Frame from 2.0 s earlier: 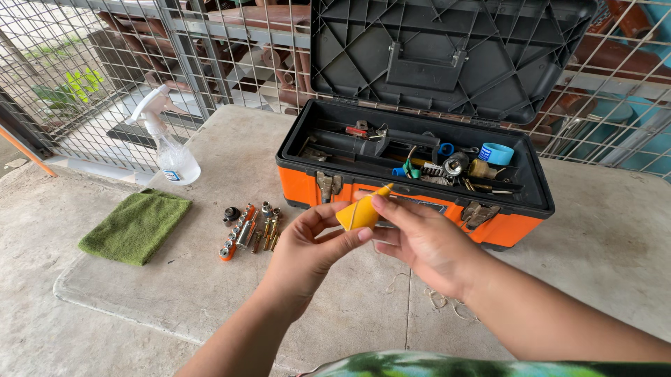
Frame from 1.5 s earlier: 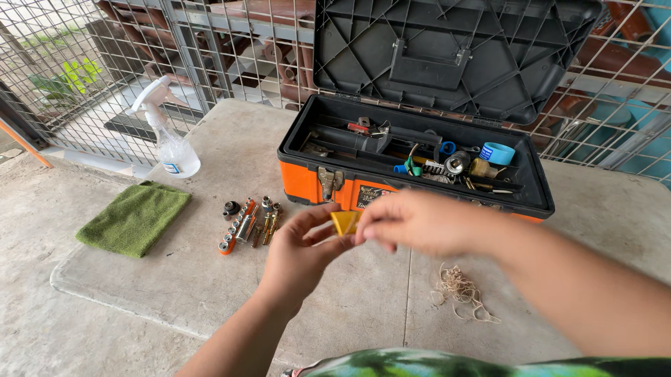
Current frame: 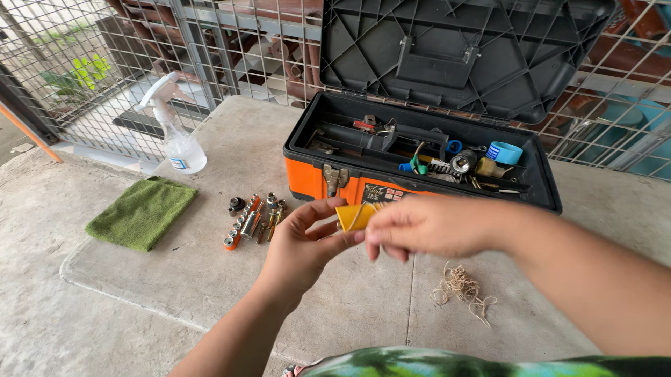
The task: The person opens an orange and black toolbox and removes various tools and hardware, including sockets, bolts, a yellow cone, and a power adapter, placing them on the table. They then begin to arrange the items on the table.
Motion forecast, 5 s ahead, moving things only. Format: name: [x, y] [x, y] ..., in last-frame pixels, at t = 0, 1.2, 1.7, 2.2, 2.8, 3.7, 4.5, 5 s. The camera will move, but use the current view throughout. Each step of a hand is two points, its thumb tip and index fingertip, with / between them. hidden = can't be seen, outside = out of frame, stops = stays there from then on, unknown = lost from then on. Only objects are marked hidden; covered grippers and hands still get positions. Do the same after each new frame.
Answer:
yellow cone plumb bob: [355, 217] [362, 207] [373, 230] [350, 225] [343, 224] [369, 230] [338, 211] [330, 242]
tangled beige string: [459, 285] [459, 285] [459, 285] [459, 285] [459, 285] [459, 285] [459, 285] [426, 293]
left hand: [357, 236]/[346, 208] [356, 231]/[349, 198] [362, 257]/[360, 215] [352, 247]/[344, 214] [347, 245]/[338, 213] [358, 255]/[351, 217] [341, 230]/[322, 208] [336, 258]/[319, 236]
right hand: [376, 239]/[381, 263] [372, 227]/[382, 245] [370, 193]/[369, 212] [373, 218]/[375, 236] [369, 233]/[371, 255] [379, 189]/[385, 209] [398, 255]/[383, 231] [428, 311]/[422, 286]

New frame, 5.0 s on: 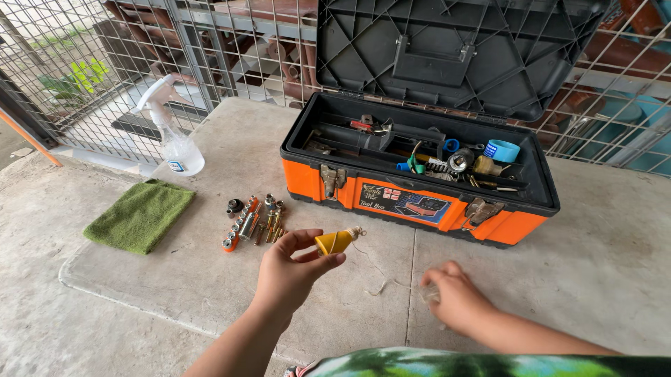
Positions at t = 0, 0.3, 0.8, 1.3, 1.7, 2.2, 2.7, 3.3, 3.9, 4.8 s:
yellow cone plumb bob: [334, 242] [339, 239] [333, 213] [299, 229] [245, 202] [221, 126] [266, 169] [257, 175] stops
tangled beige string: [431, 293] [373, 271] [341, 236] [299, 230] [251, 191] [225, 121] [264, 180] [254, 180] stops
small clear plastic bag of hardware: hidden hidden hidden hidden hidden [307, 139] [307, 139] [307, 139] [307, 139] [306, 120]
left hand: [340, 258]/[322, 236] [341, 255]/[327, 231] [328, 235]/[321, 210] [308, 244]/[293, 209] [260, 209]/[255, 197] [232, 134]/[229, 130] [267, 183]/[270, 162] [241, 150]/[232, 140] [299, 198]/[304, 194] [278, 162]/[290, 173]
right hand: [432, 311]/[426, 286] [369, 284]/[358, 273] [352, 223]/[346, 220] [323, 218]/[317, 219] [272, 179]/[269, 188] [285, 158]/[278, 165] [302, 173]/[295, 181] [316, 169]/[309, 176] [350, 147]/[352, 142] [324, 122]/[332, 118]

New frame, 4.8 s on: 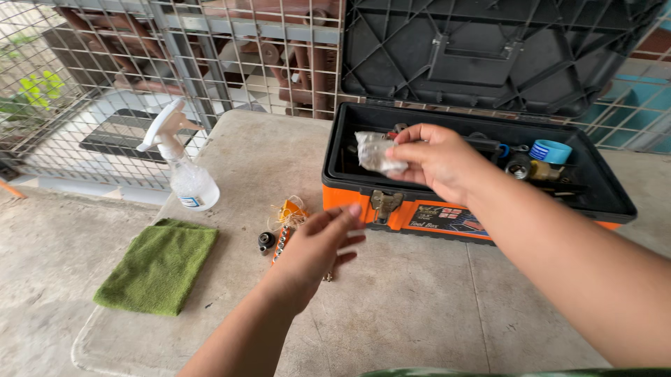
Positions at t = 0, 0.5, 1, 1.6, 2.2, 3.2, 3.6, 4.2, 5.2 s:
small clear plastic bag of hardware: [377, 153] [384, 217] [363, 279] [242, 277] [249, 274] stops
small dark screw: hidden hidden [380, 255] [381, 265] [353, 266] hidden hidden hidden hidden
left hand: [356, 213]/[355, 217] [378, 220]/[375, 217] [359, 280]/[359, 274] [249, 278]/[231, 266] [336, 274]/[334, 254] [339, 279]/[335, 247] [333, 282]/[339, 272] [338, 285]/[339, 265] [334, 293]/[333, 290]
right hand: [391, 151]/[397, 144] [401, 209]/[394, 200] [386, 255]/[383, 259] [390, 263]/[387, 270] [362, 262]/[355, 270] [377, 274]/[367, 280] [390, 284]/[379, 289] [379, 268]/[370, 268] [348, 148]/[359, 139]

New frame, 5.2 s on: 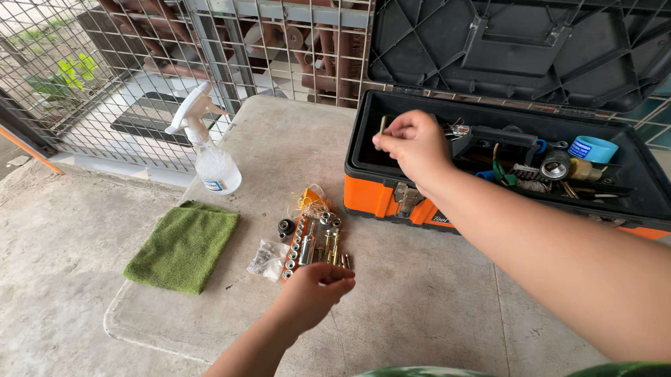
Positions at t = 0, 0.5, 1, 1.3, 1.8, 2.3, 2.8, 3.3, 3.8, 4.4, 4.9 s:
long brass bolt: [382, 131] [401, 227] [393, 268] [362, 258] [347, 269] [355, 259] [339, 239] [351, 233] [343, 239] [335, 246] [335, 246]
left hand: [351, 285]/[349, 281] [337, 270]/[344, 251] [312, 253]/[323, 242] [318, 264]/[327, 256] [318, 270]/[325, 265] [310, 272]/[317, 254] [330, 236]/[328, 230] [349, 233]/[348, 227] [344, 240]/[332, 230] [327, 231]/[332, 224] [331, 240]/[330, 227]
right hand: [375, 136]/[387, 127] [398, 235]/[399, 230] [391, 260]/[385, 265] [361, 249]/[353, 255] [346, 258]/[339, 262] [355, 250]/[355, 253] [344, 248]/[343, 245] [348, 251]/[347, 249] [360, 267]/[357, 261] [346, 247]/[343, 238] [344, 256]/[339, 245]

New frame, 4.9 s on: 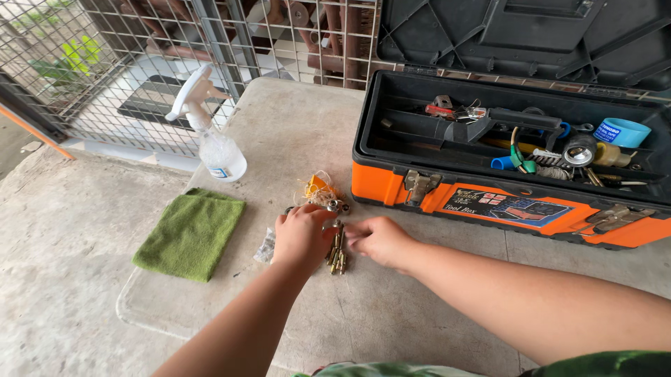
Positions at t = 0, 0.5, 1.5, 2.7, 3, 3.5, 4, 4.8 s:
yellow cone plumb bob: [317, 186] [317, 186] [317, 186] [326, 174] [322, 184] stops
small metal socket: hidden hidden hidden [466, 146] [405, 153] [300, 230] [270, 216] [281, 221]
left hand: [335, 231]/[334, 217] [411, 283]/[409, 271] [454, 280]/[447, 268] [324, 187]/[324, 161] [298, 207]/[289, 181] [290, 239]/[293, 227] [270, 221]/[270, 210] [359, 223]/[358, 207]
right hand: [349, 246]/[344, 235] [480, 176]/[471, 165] [487, 172]/[482, 167] [467, 146]/[473, 136] [411, 159]/[412, 146] [298, 239]/[290, 225] [337, 246]/[327, 234] [513, 146]/[524, 138]

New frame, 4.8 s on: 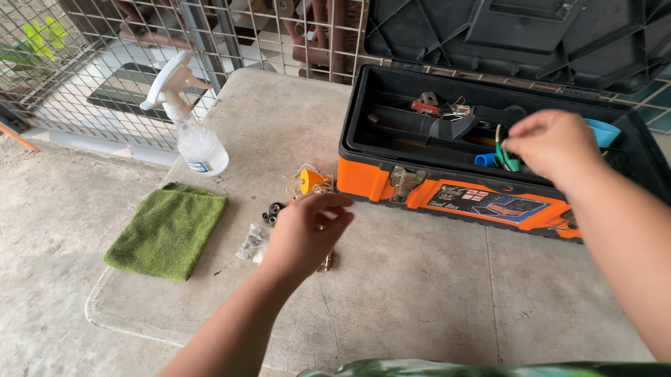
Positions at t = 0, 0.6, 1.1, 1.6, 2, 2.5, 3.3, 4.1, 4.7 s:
black adapter with wires and green connector: [501, 150] [508, 141] [532, 147] [511, 143] [496, 117] [511, 135] [249, 232] [247, 223] [277, 234]
left hand: [348, 219]/[347, 203] [419, 210]/[416, 197] [485, 169]/[483, 159] [518, 153]/[516, 143] [489, 162]/[486, 156] [491, 159]/[468, 132] [254, 239]/[244, 228] [261, 225]/[249, 207] [476, 169]/[472, 159]
right hand: [496, 143]/[507, 136] [500, 150]/[511, 148] [540, 162]/[540, 159] [483, 107]/[486, 106] [505, 71]/[498, 71] [543, 98]/[534, 94] [356, 218]/[351, 209] [397, 218]/[389, 215] [591, 162]/[590, 152]

